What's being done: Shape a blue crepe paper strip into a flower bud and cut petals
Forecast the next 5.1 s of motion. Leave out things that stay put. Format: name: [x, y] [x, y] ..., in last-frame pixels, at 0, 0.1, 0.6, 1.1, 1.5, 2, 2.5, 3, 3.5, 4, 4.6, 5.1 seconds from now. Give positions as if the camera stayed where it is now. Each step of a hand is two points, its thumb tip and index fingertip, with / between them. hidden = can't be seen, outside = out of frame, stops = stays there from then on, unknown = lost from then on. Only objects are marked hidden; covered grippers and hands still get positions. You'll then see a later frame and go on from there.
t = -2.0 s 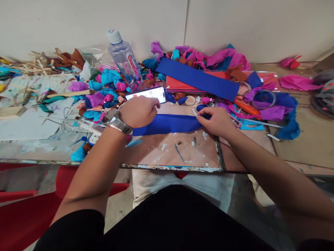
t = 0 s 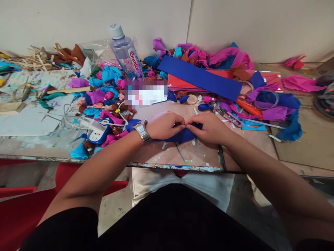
blue crepe paper strip: [177, 137] [177, 137] [162, 143] [163, 143] [163, 142] [162, 142] [165, 143] [168, 142] [170, 142] [168, 142] [167, 142] [173, 140]
left hand: [186, 127]/[182, 131] [185, 128]/[182, 132] [183, 133]/[175, 137] [183, 130]/[181, 133] [181, 131]/[180, 134] [186, 126]/[180, 132] [185, 126]/[181, 131] [186, 125]/[184, 129] [185, 124]/[184, 127] [185, 127]/[183, 129] [184, 128]/[182, 130] [186, 126]/[185, 128]

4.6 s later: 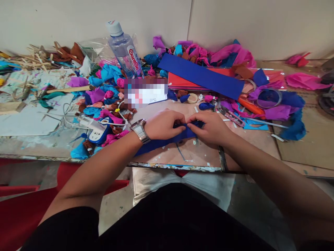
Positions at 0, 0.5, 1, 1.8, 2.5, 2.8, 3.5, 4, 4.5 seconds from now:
blue crepe paper strip: [167, 142] [173, 140] [176, 138] [176, 139] [174, 139] [173, 137] [180, 132] [179, 136] [183, 135]
left hand: [185, 128]/[183, 129] [187, 126]/[185, 128] [186, 125]/[185, 127] [185, 128]/[184, 129] [187, 126]/[185, 128] [183, 124]/[182, 127] [178, 125]/[177, 126] [184, 127]/[182, 131] [186, 126]/[186, 127]

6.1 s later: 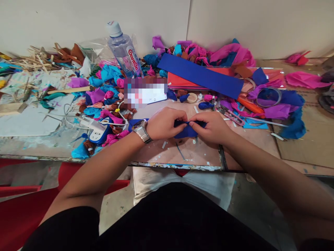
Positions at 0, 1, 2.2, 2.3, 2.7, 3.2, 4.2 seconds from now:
blue crepe paper strip: [180, 134] [180, 133] [178, 135] [178, 135] [174, 136] stops

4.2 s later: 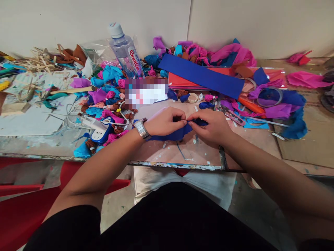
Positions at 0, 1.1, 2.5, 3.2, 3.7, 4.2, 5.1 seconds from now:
blue crepe paper strip: [174, 135] [176, 127] [177, 132] [178, 131] [181, 126] [181, 132] [179, 124]
left hand: [187, 123]/[182, 127] [177, 117]/[179, 120] [186, 121]/[182, 127] [187, 122]/[187, 124] [188, 122]/[188, 124] [186, 123]/[186, 125] [173, 116]/[173, 117]
right hand: [190, 123]/[187, 121] [195, 118]/[192, 116] [191, 124]/[186, 122] [191, 122]/[187, 121] [191, 121]/[189, 122] [191, 122]/[188, 122] [197, 120]/[196, 120]

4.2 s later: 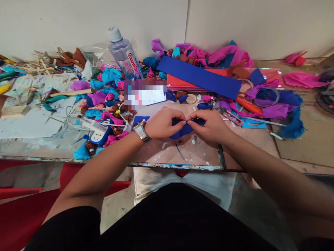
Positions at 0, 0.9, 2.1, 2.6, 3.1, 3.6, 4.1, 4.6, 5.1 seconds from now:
blue crepe paper strip: [180, 132] [178, 125] [183, 122] [171, 133] [171, 129] [179, 137] [178, 136] [173, 136] [169, 135]
left hand: [185, 123]/[185, 125] [171, 117]/[172, 118] [179, 117]/[182, 113] [176, 127]/[172, 132] [166, 124]/[158, 128] [178, 131]/[173, 134] [179, 130]/[174, 133] [183, 129]/[177, 133] [182, 126]/[180, 132]
right hand: [189, 123]/[187, 123] [195, 121]/[195, 121] [196, 120]/[194, 120] [193, 126]/[192, 127] [193, 123]/[193, 125] [189, 120]/[189, 125] [191, 118]/[190, 124] [187, 128]/[184, 129] [187, 126]/[183, 124]

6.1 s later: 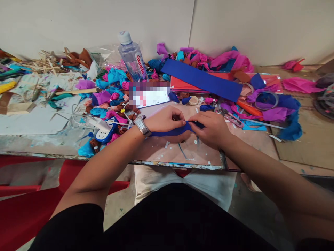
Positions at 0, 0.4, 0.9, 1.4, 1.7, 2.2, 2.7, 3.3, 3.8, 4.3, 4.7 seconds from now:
blue crepe paper strip: [172, 132] [173, 132] [179, 131] [175, 132] [175, 131] [176, 131] [183, 131] [188, 133] [188, 131] [177, 132] [176, 134]
right hand: [191, 124]/[188, 122] [190, 124]/[187, 123] [190, 124]/[187, 122] [190, 124]/[187, 123] [189, 125]/[187, 122] [190, 123]/[188, 122] [190, 124]/[188, 123] [192, 124]/[190, 125] [194, 124]/[192, 124] stops

